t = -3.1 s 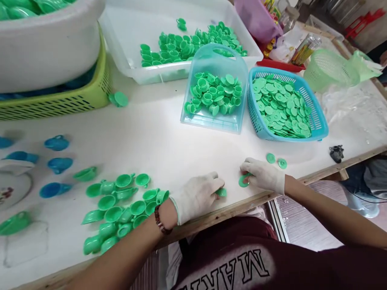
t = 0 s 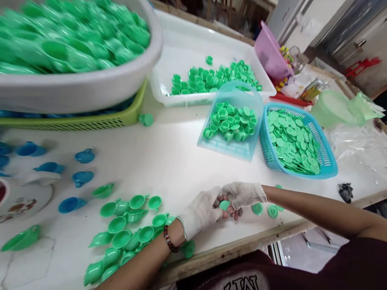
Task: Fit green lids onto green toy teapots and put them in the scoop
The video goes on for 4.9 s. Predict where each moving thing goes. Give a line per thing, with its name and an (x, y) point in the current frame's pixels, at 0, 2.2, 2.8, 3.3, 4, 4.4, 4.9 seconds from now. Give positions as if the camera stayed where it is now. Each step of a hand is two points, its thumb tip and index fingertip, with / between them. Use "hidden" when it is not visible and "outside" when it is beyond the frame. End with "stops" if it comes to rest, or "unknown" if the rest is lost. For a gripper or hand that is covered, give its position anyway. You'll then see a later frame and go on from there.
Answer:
translucent blue scoop: (232, 121) hidden (226, 146) stops
pile of green toy teapots: (130, 234) (130, 234) (130, 234) (130, 234) (130, 234) (130, 234) (189, 229)
left hand: (224, 214)/(225, 204) (203, 176)/(204, 173) (89, 153)/(95, 153) (137, 149)/(139, 142) (185, 118)/(193, 111) (143, 153)/(151, 142) (196, 213)/(192, 193)

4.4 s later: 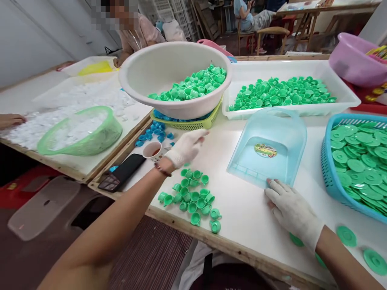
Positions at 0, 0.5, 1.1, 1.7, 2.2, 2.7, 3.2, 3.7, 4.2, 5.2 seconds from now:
pile of green toy teapots: (195, 197) (220, 208) (224, 198) (225, 204) (228, 205) (228, 203) (235, 209) (237, 211) (238, 210) (233, 211)
left hand: (206, 140)/(212, 136) (228, 197)/(229, 181) (240, 217)/(232, 218) (242, 207)/(239, 207) (233, 209)/(234, 204) (235, 204)/(236, 200) (235, 189)/(235, 183) (239, 188)/(242, 186) (244, 186)/(247, 182) (249, 191)/(244, 197)
right hand: (275, 202)/(268, 200) (272, 199)/(267, 195) (253, 211)/(251, 210) (255, 212)/(247, 202) (257, 214)/(254, 208) (254, 204)/(249, 209) (258, 197)/(253, 198) (253, 194)/(249, 191) (257, 201)/(260, 197) (243, 219)/(242, 220)

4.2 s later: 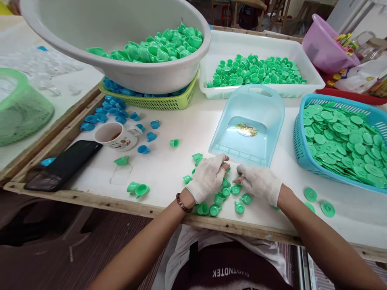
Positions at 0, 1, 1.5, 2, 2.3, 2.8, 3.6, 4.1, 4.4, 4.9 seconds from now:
pile of green toy teapots: (221, 190) (216, 191) (220, 192) (225, 191) (225, 190) (207, 192) (204, 197) (198, 196) (201, 197) (222, 189)
left hand: (226, 166)/(229, 163) (231, 170)/(226, 177) (206, 188)/(209, 188) (218, 182)/(214, 184) (219, 178)/(214, 179) (195, 161)/(203, 157) (184, 185)/(188, 181) (180, 189)/(185, 185) (175, 183)/(180, 179) (200, 182)/(196, 186)
right hand: (239, 179)/(241, 176) (227, 197)/(225, 199) (236, 185)/(227, 177) (254, 182)/(246, 178) (255, 177)/(245, 172) (215, 172)/(208, 169) (209, 174)/(207, 171) (205, 178)/(203, 177) (198, 170)/(196, 170) (242, 170)/(235, 169)

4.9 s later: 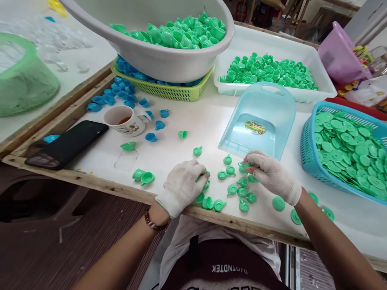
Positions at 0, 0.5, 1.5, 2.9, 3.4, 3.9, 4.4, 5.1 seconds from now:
pile of green toy teapots: (230, 185) (229, 184) (215, 183) (220, 179) (219, 179) (215, 180) (215, 181) (220, 185)
left hand: (208, 176)/(203, 179) (204, 164)/(205, 167) (196, 181)/(198, 181) (196, 183)/(197, 185) (186, 191)/(188, 185) (162, 181)/(169, 178) (183, 181)/(187, 179) (176, 182)/(182, 183)
right hand: (251, 168)/(244, 167) (260, 170)/(256, 171) (226, 195)/(224, 193) (224, 191)/(216, 194) (211, 197)/(206, 201) (216, 193)/(208, 193) (200, 187)/(195, 179) (185, 146)/(185, 140)

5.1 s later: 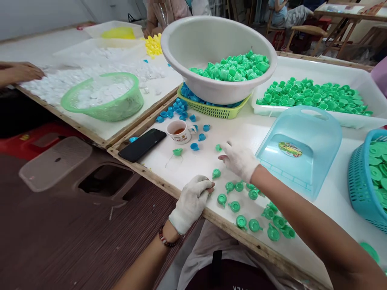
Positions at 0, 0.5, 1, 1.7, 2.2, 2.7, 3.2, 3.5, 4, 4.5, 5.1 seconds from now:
pile of green toy teapots: (251, 205) (251, 205) (251, 205) (263, 192) (256, 179) stops
small green toy teapot: (219, 148) (239, 152) hidden hidden hidden hidden hidden hidden hidden hidden hidden
long green toy teapot: (177, 151) (177, 151) (188, 159) (220, 171) stops
green toy teapot: hidden hidden hidden hidden hidden (305, 215) (303, 216) (303, 218) (304, 218) (304, 223) (301, 217)
round green lid: hidden hidden (317, 238) (317, 238) (317, 235) (320, 221) (309, 218) (308, 219) (307, 219) (308, 224) (304, 218)
left hand: (212, 189)/(216, 190) (204, 178)/(207, 178) (189, 157)/(189, 157) (259, 196)/(259, 191) (292, 212)/(286, 215) (308, 209)/(305, 215) (305, 214)/(305, 217) (301, 213)/(301, 215) (300, 212)/(306, 218) (298, 218)/(302, 220) (301, 200)/(303, 201)
right hand: (222, 157)/(223, 152) (237, 155)/(235, 153) (284, 178)/(278, 173) (259, 209)/(259, 204) (331, 246)/(324, 236) (329, 225)/(323, 216) (311, 216)/(310, 214) (312, 216)/(310, 215) (311, 223)/(310, 218) (306, 219)/(310, 216) (306, 223)/(306, 213)

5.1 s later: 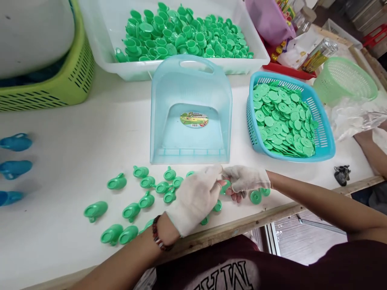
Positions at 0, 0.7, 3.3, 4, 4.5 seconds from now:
green toy teapot: (224, 188) (174, 126) stops
round green lid: (226, 187) (177, 124) stops
round green lid: (265, 175) (264, 176) (216, 189) hidden hidden
right hand: (226, 194)/(225, 184) (268, 177)/(267, 174) (209, 187)/(212, 183) (213, 184)/(213, 181) (218, 187)/(218, 187)

